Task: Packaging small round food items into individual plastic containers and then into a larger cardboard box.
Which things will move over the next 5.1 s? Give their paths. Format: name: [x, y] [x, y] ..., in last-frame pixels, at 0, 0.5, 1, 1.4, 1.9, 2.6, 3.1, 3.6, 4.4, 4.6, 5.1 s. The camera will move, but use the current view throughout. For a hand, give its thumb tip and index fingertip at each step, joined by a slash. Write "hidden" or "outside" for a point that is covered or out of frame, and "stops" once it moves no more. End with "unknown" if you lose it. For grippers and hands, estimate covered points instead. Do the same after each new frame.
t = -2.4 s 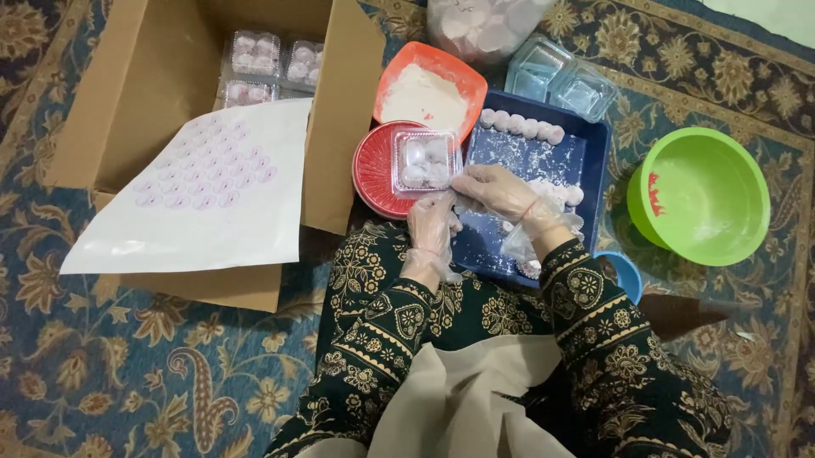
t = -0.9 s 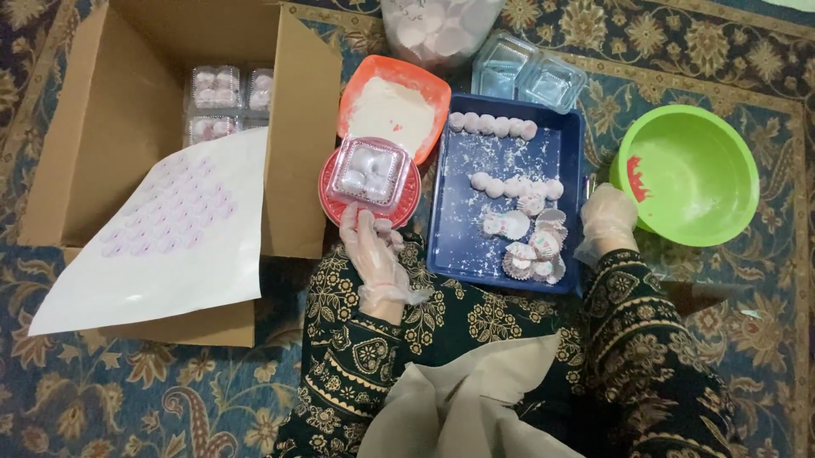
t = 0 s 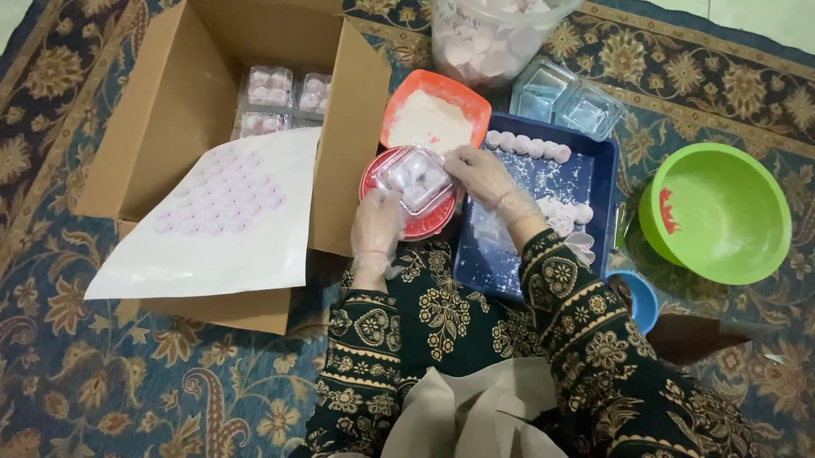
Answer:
clear clamshell box filled with mochi: [415, 181] [410, 176] [242, 66] [277, 52] [311, 79] [322, 82] stops
clear plastic clamshell box: hidden hidden hidden hidden hidden hidden hidden hidden [577, 108] [572, 110] [562, 175]
clear plastic clamshell box: hidden hidden hidden hidden hidden hidden hidden hidden [577, 110] [572, 112] [559, 175]
left hand: [395, 197]/[396, 201] [399, 173]/[384, 181] [243, 56]/[240, 42] [270, 39]/[261, 37] [310, 69]/[284, 63] [293, 78]/[290, 101] [324, 63]/[314, 86] [581, 201]/[577, 202] [539, 171]/[537, 174] [537, 170]/[534, 173] [570, 176]/[544, 134]
right hand: [445, 162]/[447, 168] [453, 171]/[449, 173] [431, 213]/[412, 200] [492, 245]/[477, 236] [479, 238]/[471, 240] [472, 235]/[462, 234] [523, 271]/[510, 271] [602, 199]/[602, 195] [599, 139]/[592, 137] [602, 126]/[601, 126] [560, 210]/[564, 204]

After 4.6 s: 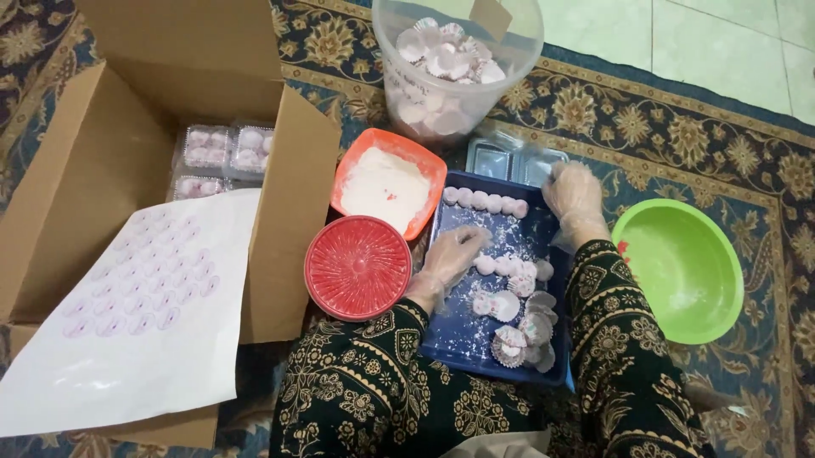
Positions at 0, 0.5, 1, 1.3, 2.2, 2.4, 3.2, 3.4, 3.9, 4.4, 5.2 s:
clear plastic clamshell box: [525, 163] [513, 242] [496, 244] [527, 266] [540, 273] [540, 274] [560, 273] [568, 281] [634, 279] [788, 277] [635, 286]
clear plastic clamshell box: [525, 165] [509, 241] [491, 242] [521, 264] [530, 271] [530, 272] [547, 270] [556, 274] [524, 227] [518, 155] [516, 158]
left hand: [488, 236]/[487, 235] [519, 252]/[493, 202] [513, 285]/[502, 208] [545, 314]/[527, 217] [543, 332]/[539, 233] [543, 335]/[541, 238] [551, 321]/[555, 243] [545, 303]/[554, 273] [516, 230]/[487, 222] [512, 150]/[490, 153] [638, 320]/[655, 247]
right hand: [554, 180]/[554, 179] [513, 279]/[518, 271] [490, 315]/[497, 296] [545, 285]/[542, 269] [538, 291]/[550, 279] [538, 294]/[548, 280] [549, 288]/[553, 293] [544, 290]/[549, 299] [612, 298]/[599, 300] [771, 305]/[767, 306] [666, 286]/[662, 286]

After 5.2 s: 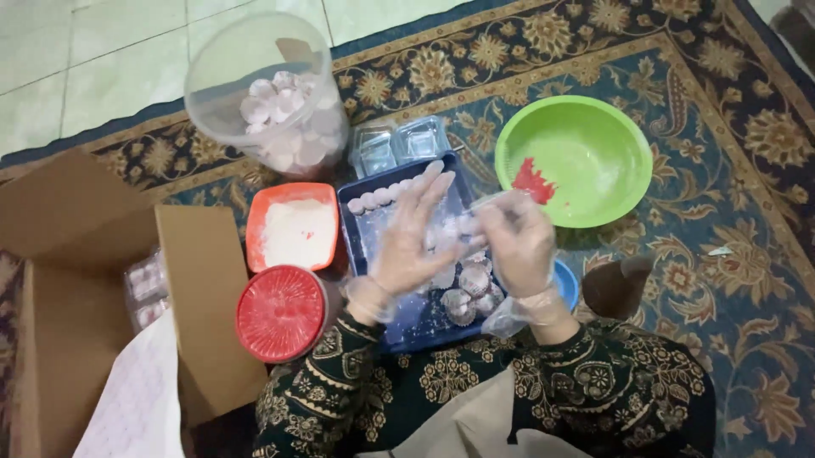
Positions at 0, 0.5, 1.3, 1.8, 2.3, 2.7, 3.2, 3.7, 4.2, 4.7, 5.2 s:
clear plastic clamshell box: [461, 216] [404, 289] [354, 275] [302, 273] [271, 279] [276, 277] [259, 307] stops
white paper cup liner: hidden hidden hidden [382, 280] [360, 289] stops
left hand: [469, 245]/[451, 176] [366, 253]/[369, 234] [317, 242]/[332, 233] [269, 253]/[291, 241] [248, 256]/[272, 240] [259, 252]/[279, 239] [234, 282]/[243, 279] [237, 280]/[249, 272] [232, 278]/[245, 271] [233, 277]/[246, 270] [232, 272]/[246, 265]
right hand: [483, 202]/[483, 203] [446, 256]/[438, 248] [432, 260]/[462, 250] [374, 301]/[378, 270] [391, 247]/[393, 242] [387, 310]/[386, 298] [386, 281]/[396, 280] [415, 308]/[407, 276] [416, 283]/[406, 275] [416, 282]/[422, 275] [392, 246]/[395, 241]

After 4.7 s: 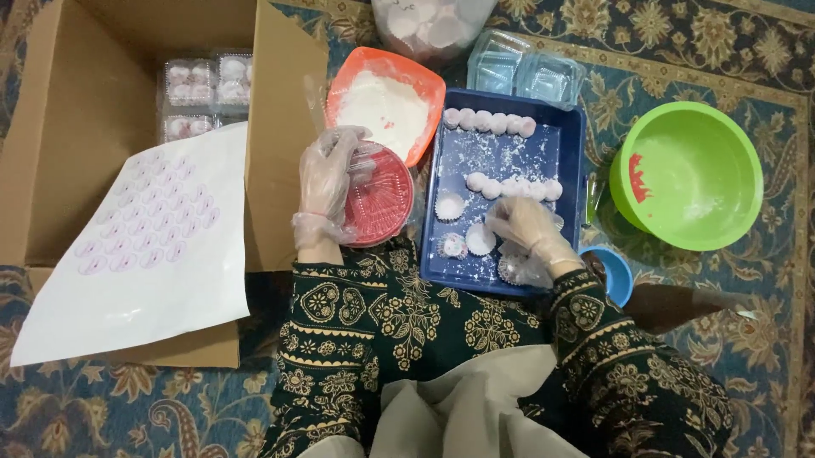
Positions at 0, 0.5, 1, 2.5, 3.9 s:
white paper cup liner: [480, 238] [480, 238] [479, 242] [360, 190] [363, 192]
pale pink mochi ball: [475, 182] [473, 180] [478, 239] [358, 189] [363, 192]
left hand: [360, 133]/[366, 132] [359, 127]/[367, 126] [356, 128]/[363, 128] [358, 145]/[353, 129] [339, 161]/[313, 132]
right hand: [489, 225]/[493, 221] [474, 178]/[475, 176] [477, 248]/[473, 235] [369, 203]/[371, 186] [462, 261]/[465, 242]

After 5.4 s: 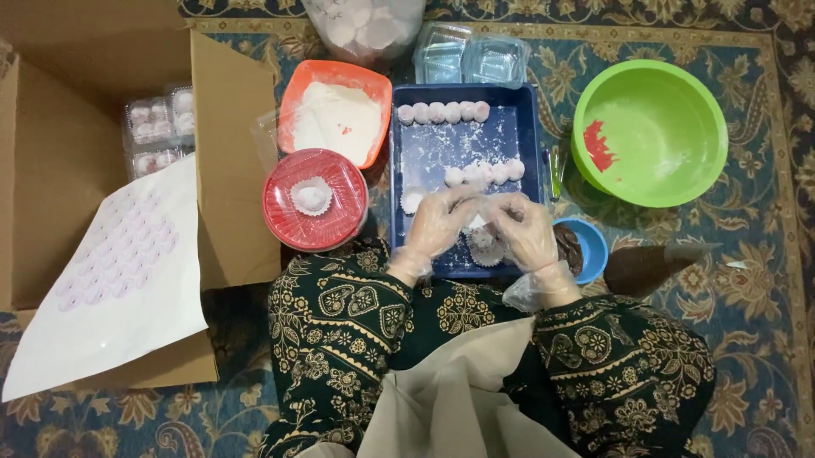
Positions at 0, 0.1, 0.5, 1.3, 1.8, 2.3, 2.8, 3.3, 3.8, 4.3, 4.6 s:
clear plastic clamshell box: [306, 184] [306, 184] [306, 184] [306, 184] [306, 184] [306, 184] [306, 184] [306, 184] [319, 175] [300, 170] [297, 173]
patterned paper cup liner: [476, 214] [477, 212] [435, 176] [434, 173] [433, 180] [440, 183] [445, 186] [451, 182] [339, 176] [325, 180] [319, 183]
pale pink mochi ball: [453, 177] [453, 177] [453, 177] [458, 145] [432, 180] [439, 183] [443, 185] [450, 180] [340, 173] [326, 178] [319, 180]
left hand: [480, 199]/[482, 189] [474, 196]/[472, 188] [419, 171]/[422, 163] [401, 144]/[425, 160] [403, 147]/[437, 159] [408, 147]/[445, 161] [421, 146]/[460, 164] [418, 174]/[418, 165] [340, 203]/[334, 178] [316, 196]/[311, 188] [314, 198]/[306, 189]
right hand: [486, 203]/[485, 208] [493, 201]/[490, 202] [474, 184]/[470, 166] [444, 153]/[454, 130] [466, 178]/[464, 172] [472, 190]/[482, 193] [426, 206]/[448, 160] [436, 187]/[440, 167] [327, 191]/[336, 161] [318, 182]/[325, 169] [315, 196]/[325, 176]

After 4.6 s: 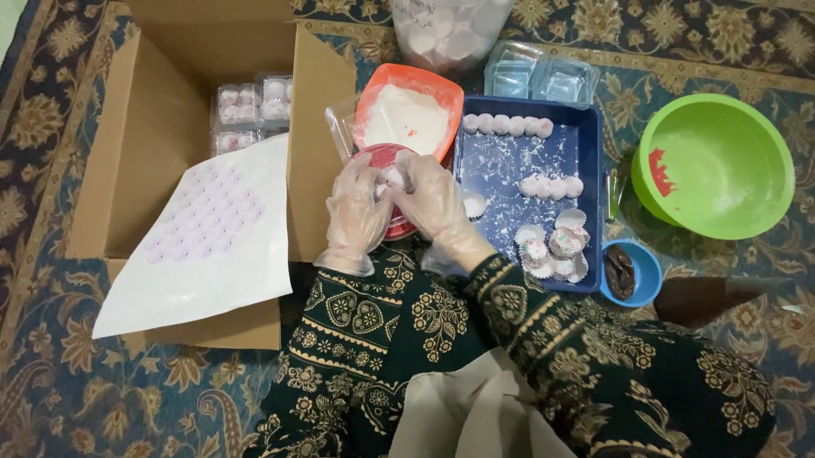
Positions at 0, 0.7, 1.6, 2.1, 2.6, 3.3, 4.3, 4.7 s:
white paper cup liner: hidden hidden [529, 232] [553, 209] [523, 176] [503, 166] [517, 175] [536, 185]
pale pink mochi ball: [544, 127] [544, 127] [544, 127] [544, 127] [544, 127] [541, 139] [518, 174] [536, 183]
left hand: [388, 193]/[382, 184] [468, 207]/[467, 190] [525, 216]/[519, 222] [553, 198]/[543, 203] [520, 160]/[515, 149] [493, 142]/[494, 146] [488, 144]/[518, 156] [519, 141]/[546, 167]
right hand: [391, 191]/[401, 174] [518, 199]/[522, 187] [568, 218]/[574, 212] [566, 204]/[571, 211] [560, 154]/[566, 145] [540, 140]/[549, 142] [552, 163]/[565, 188] [528, 208]/[545, 169]

